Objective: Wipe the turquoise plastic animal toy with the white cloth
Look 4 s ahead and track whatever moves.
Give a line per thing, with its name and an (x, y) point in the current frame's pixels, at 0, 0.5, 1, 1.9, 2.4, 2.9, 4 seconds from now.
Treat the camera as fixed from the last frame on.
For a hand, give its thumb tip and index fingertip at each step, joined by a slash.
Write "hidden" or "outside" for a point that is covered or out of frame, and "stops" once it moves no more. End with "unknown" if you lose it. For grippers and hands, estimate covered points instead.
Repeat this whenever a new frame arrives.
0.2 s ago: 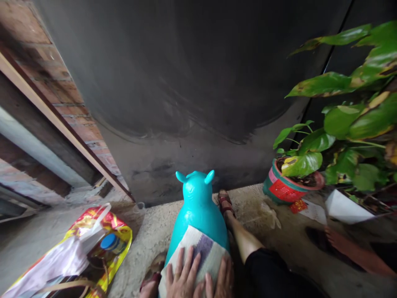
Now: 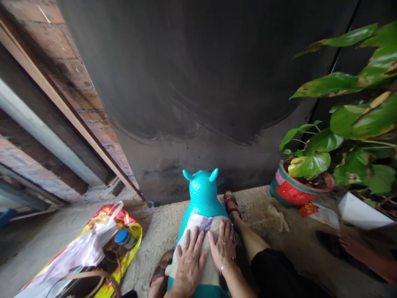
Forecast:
white cloth with purple stripes: (203, 246) (205, 261) (206, 248) (206, 255) (196, 280) (207, 278) (204, 252)
left hand: (202, 252)/(203, 234) (199, 282)/(197, 255) (197, 265)/(194, 243) (196, 268)/(193, 245) (202, 276)/(214, 260) (187, 267)/(191, 265) (178, 266)/(183, 247)
right hand: (211, 232)/(223, 222) (210, 271)/(222, 255) (207, 253)/(217, 238) (224, 249)/(229, 235) (218, 274)/(215, 278) (233, 265)/(230, 264) (223, 263)/(219, 246)

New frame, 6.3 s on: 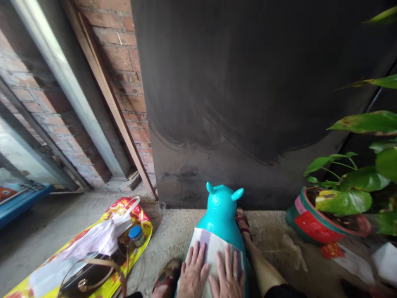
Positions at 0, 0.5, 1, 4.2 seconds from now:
white cloth with purple stripes: (215, 262) (211, 260) (207, 281) (213, 267)
left hand: (205, 266)/(203, 247) (201, 254)/(199, 239) (198, 290)/(195, 267) unknown
right hand: (213, 270)/(217, 253) (207, 255)/(210, 238) outside/(203, 274) (219, 260)/(214, 243)

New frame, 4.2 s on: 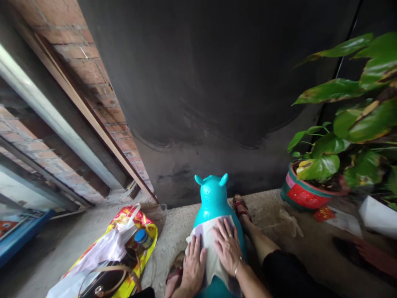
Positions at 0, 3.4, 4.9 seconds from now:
right hand: (217, 243)/(211, 230) (219, 215)/(223, 212) (210, 236)/(207, 224)

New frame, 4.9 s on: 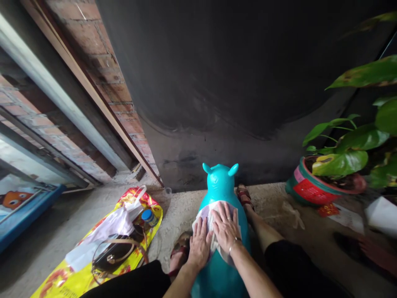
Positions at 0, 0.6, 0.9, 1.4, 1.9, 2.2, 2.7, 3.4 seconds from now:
white cloth with purple stripes: (216, 229) (219, 235) (221, 261) (224, 234) (223, 249) (222, 218) (223, 240) (221, 246)
left hand: (208, 232)/(205, 219) (209, 236)/(206, 222) (218, 263)/(218, 241) (218, 234)/(218, 218) (217, 252)/(218, 232) (220, 227)/(217, 212) (216, 247)/(215, 229) (210, 248)/(209, 231)
right hand: (215, 221)/(212, 210) (221, 224)/(215, 214) (226, 287)/(231, 268) (233, 232)/(230, 218) unknown

